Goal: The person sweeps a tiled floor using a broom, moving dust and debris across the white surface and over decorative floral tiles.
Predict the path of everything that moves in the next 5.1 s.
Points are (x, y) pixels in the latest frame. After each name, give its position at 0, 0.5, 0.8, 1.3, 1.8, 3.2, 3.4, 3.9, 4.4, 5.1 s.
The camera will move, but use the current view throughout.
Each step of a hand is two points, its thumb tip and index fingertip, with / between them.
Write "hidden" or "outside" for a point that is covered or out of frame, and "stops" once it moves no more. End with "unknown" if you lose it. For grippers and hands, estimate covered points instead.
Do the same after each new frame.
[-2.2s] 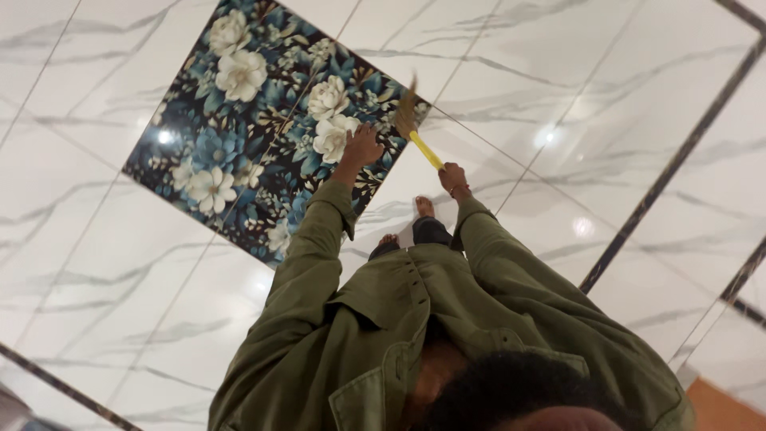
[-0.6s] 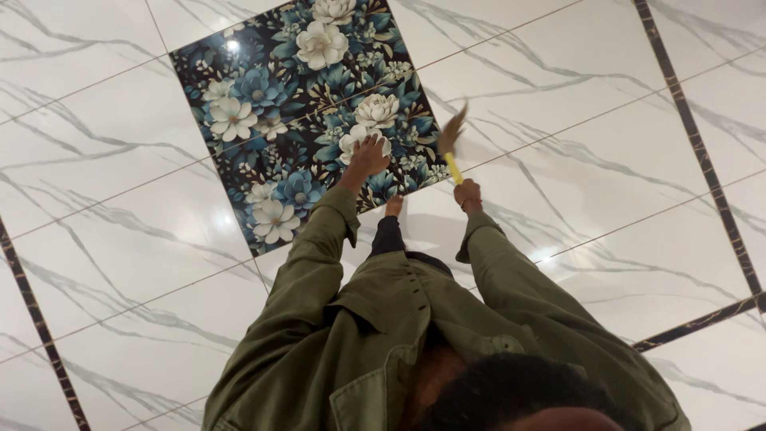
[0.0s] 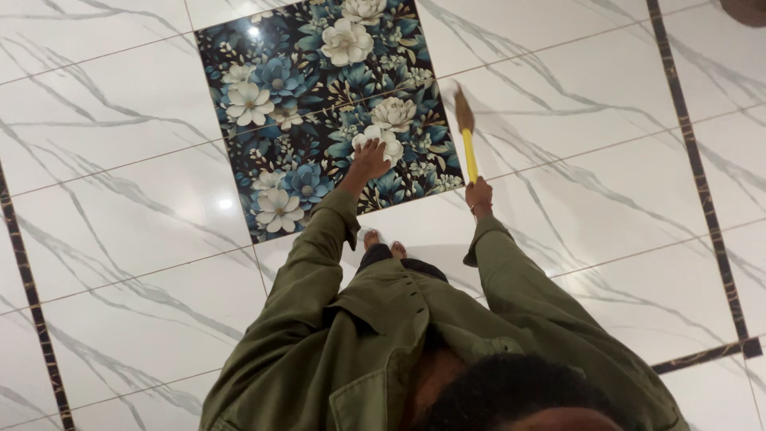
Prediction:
broom with yellow handle: (467, 136) (406, 147) (430, 119) (387, 156) (423, 130) (401, 181) (383, 172) (456, 181) (408, 178) (456, 224)
left hand: (391, 160)/(386, 138) (366, 157)/(358, 134) (355, 156)/(350, 133) (349, 151)/(342, 129) (341, 155)/(335, 133) (354, 165)/(351, 140) (356, 166)/(354, 140) (374, 165)/(375, 140) (388, 169)/(389, 143) (407, 189)/(413, 165)
right hand: (468, 177)/(475, 180) (434, 174)/(436, 176) (447, 163)/(453, 160) (408, 175)/(416, 178) (436, 170)/(443, 171) (419, 200)/(427, 205) (415, 202)/(418, 203) (453, 214)/(460, 219) (433, 216)/(435, 220) (458, 249)/(462, 253)

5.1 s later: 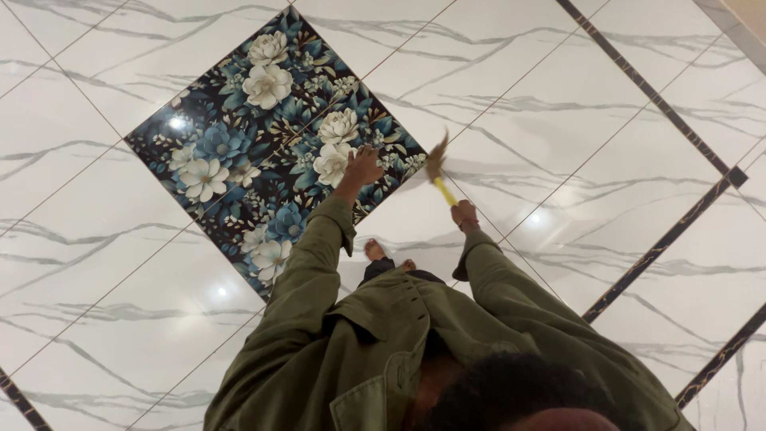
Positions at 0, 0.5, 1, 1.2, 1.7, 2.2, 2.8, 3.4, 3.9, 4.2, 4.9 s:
broom with yellow handle: (439, 182) (431, 154) (434, 184) (412, 176) (450, 140) (390, 147) (425, 126) (386, 102) (438, 130) (425, 107) (484, 102)
left hand: (382, 167)/(377, 145) (391, 172)/(385, 148) (396, 171)/(389, 148) (395, 168)/(387, 148) (381, 165)/(371, 145) (364, 149)/(354, 128) (347, 133)/(337, 114) (339, 135)/(329, 116) (374, 123)/(363, 103) (397, 115)/(387, 96) (431, 97)/(418, 81)
right hand: (452, 201)/(457, 204) (460, 187)/(462, 189) (454, 205)/(456, 210) (444, 193)/(446, 198) (457, 170)/(461, 173) (423, 165)/(426, 170) (432, 150)/(438, 154) (426, 128)/(427, 131) (452, 144)/(457, 149) (465, 123)/(466, 129) (496, 119)/(502, 123)

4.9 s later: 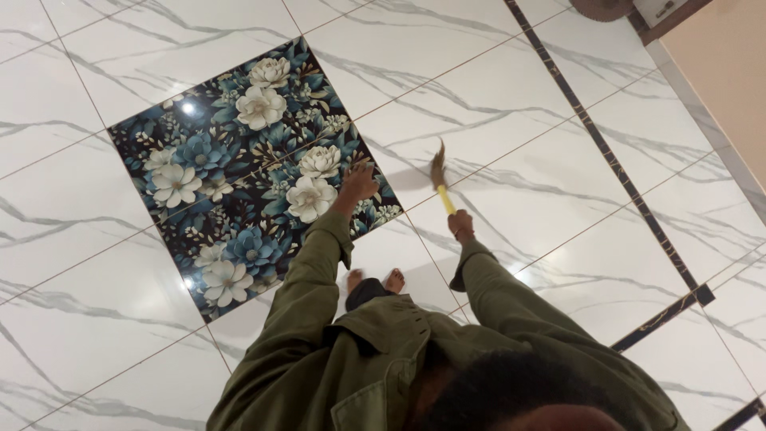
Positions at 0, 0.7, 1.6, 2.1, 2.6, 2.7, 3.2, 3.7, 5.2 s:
broom with yellow handle: (442, 189) (443, 150) (446, 112) (420, 140) (507, 114) (523, 124) (485, 122) (560, 109) (512, 144)
left hand: (379, 181)/(372, 161) (368, 155)/(362, 134) (370, 130)/(363, 112) (385, 125)/(380, 106) (430, 111)/(426, 93) (439, 109)/(435, 90) (464, 106)/(461, 88) (479, 105)/(477, 86) (492, 117)/(490, 99)
right hand: (449, 209)/(456, 213) (452, 178)/(457, 182) (460, 145)/(462, 150) (445, 160)/(445, 169) (516, 147)/(517, 152) (524, 152)/(526, 159) (504, 149)/(504, 155) (557, 144)/(556, 152) (508, 168)/(509, 177)

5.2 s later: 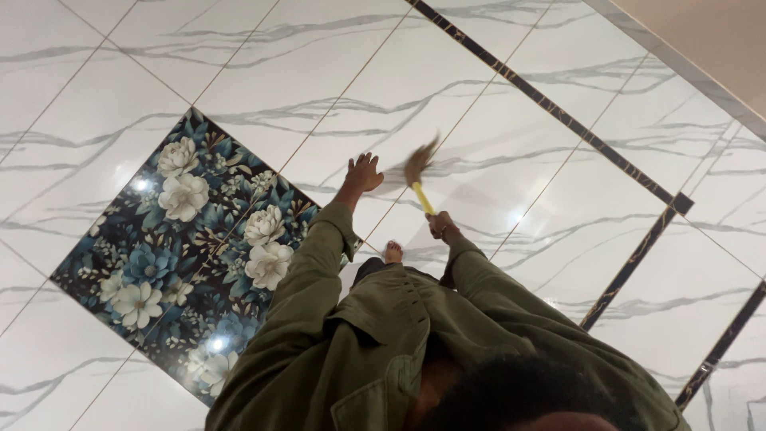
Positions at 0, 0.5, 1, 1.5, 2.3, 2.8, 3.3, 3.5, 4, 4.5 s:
broom with yellow handle: (418, 187) (451, 123) (440, 179) (449, 123) (437, 141) (522, 156) (466, 148) (514, 133) (523, 180) (550, 124)
left hand: (383, 174)/(376, 153) (374, 172)/(367, 152) (386, 166)/(379, 146) (393, 151)/(388, 131) (402, 133)/(402, 112) (422, 139)/(423, 119) (448, 147)/(451, 126) (460, 150)/(461, 130) (488, 157)/(486, 136) (491, 155)/(489, 134)
right hand: (423, 212)/(427, 221) (461, 176)/(459, 176) (441, 204)/(441, 208) (465, 164)/(461, 168) (452, 171)/(451, 175) (502, 185)/(503, 190) (478, 183)/(476, 188) (521, 178)/(520, 176) (516, 203)/(516, 210) (560, 171)/(557, 171)

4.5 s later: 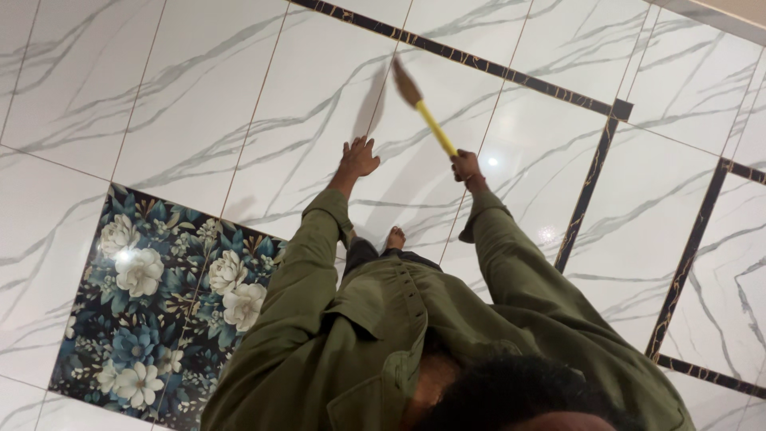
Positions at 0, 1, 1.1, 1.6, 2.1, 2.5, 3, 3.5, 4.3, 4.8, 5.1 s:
broom with yellow handle: (423, 109) (386, 79) (402, 70) (352, 120) (374, 40) (359, 91) (343, 9) (366, 56) outside (325, 35) outside
left hand: (379, 158)/(372, 136) (349, 129)/(341, 110) (345, 126)/(336, 106) (327, 109)/(320, 88) (318, 102)/(308, 84) (316, 87)/(304, 68) (318, 73)/(304, 58) (318, 61)/(303, 47) (320, 57)/(303, 45) (316, 50)/(298, 39) (303, 41)/(285, 31)
right hand: (448, 153)/(447, 153) (417, 127)/(416, 121) (421, 122)/(420, 122) (370, 144)/(371, 148) (394, 88)/(393, 91) (371, 116)/(373, 120) (383, 46)/(381, 46) (383, 79)/(384, 82) (402, 27)/(403, 30) (363, 42)/(366, 48) outside

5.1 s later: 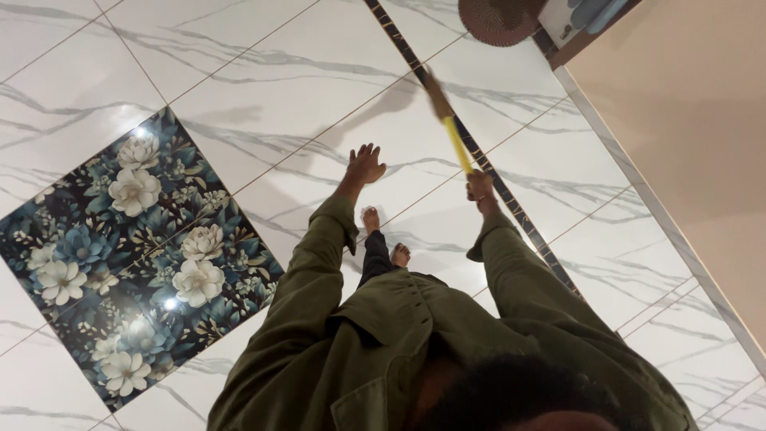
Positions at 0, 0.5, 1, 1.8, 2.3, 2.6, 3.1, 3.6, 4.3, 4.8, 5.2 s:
broom with yellow handle: (450, 123) (416, 161) (407, 79) (348, 93) (396, 71) (332, 103) (370, 12) (343, 69) outside (336, 12) outside
left hand: (385, 165)/(378, 144) (376, 151)/(368, 130) (356, 131)/(349, 111) (329, 112)/(320, 93) (319, 104)/(309, 87) (320, 95)/(309, 76) (320, 80)/(309, 66) (321, 63)/(308, 50) (329, 47)/(315, 35) (330, 31)/(315, 20) (335, 20)/(321, 9)
right hand: (464, 171)/(464, 173) (430, 184)/(429, 188) (431, 124)/(430, 122) (384, 122)/(382, 122) (401, 106)/(402, 108) (369, 133)/(368, 135) (393, 54)/(392, 56) (372, 85)/(374, 90) (410, 23)/(411, 26) (375, 29)/(377, 34) outside

